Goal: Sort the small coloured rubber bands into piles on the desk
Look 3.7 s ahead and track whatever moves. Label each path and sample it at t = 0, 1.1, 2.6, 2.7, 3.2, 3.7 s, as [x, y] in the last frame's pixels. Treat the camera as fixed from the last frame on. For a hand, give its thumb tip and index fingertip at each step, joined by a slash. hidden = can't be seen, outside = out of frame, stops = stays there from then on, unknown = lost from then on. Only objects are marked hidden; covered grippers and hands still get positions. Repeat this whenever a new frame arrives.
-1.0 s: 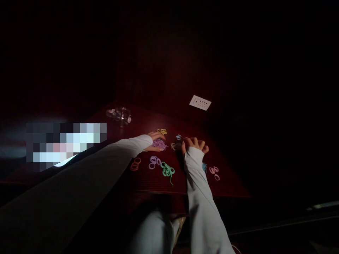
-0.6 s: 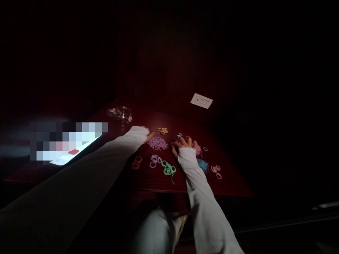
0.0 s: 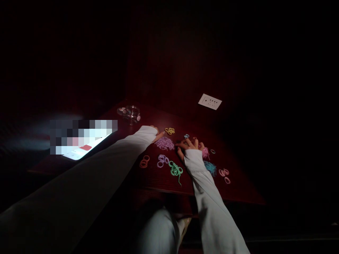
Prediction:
left hand: [164, 132]/[155, 138] [165, 129]/[159, 135] [148, 158]/[151, 145] [149, 160]/[153, 147] [147, 157]/[150, 147] [149, 156]/[151, 148]
right hand: [179, 147]/[176, 145] [143, 151]/[143, 149] [148, 157]/[146, 149] [148, 156]/[145, 150] [152, 155]/[148, 149] [173, 174]/[173, 158]

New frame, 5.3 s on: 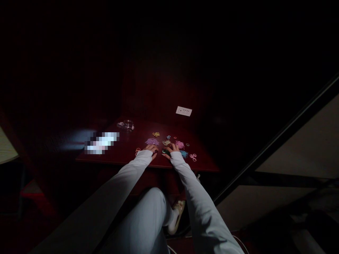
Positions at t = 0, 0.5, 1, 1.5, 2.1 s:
right hand: [163, 152]/[163, 148] [167, 143]/[166, 144] unknown

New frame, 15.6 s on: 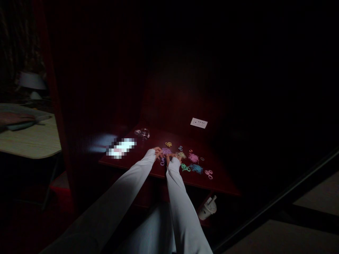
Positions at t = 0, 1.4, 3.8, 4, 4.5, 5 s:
right hand: [168, 155]/[166, 158] [164, 155]/[164, 156] [193, 143]/[196, 141] [194, 144]/[195, 146] [169, 152]/[167, 152] [165, 153]/[163, 156]

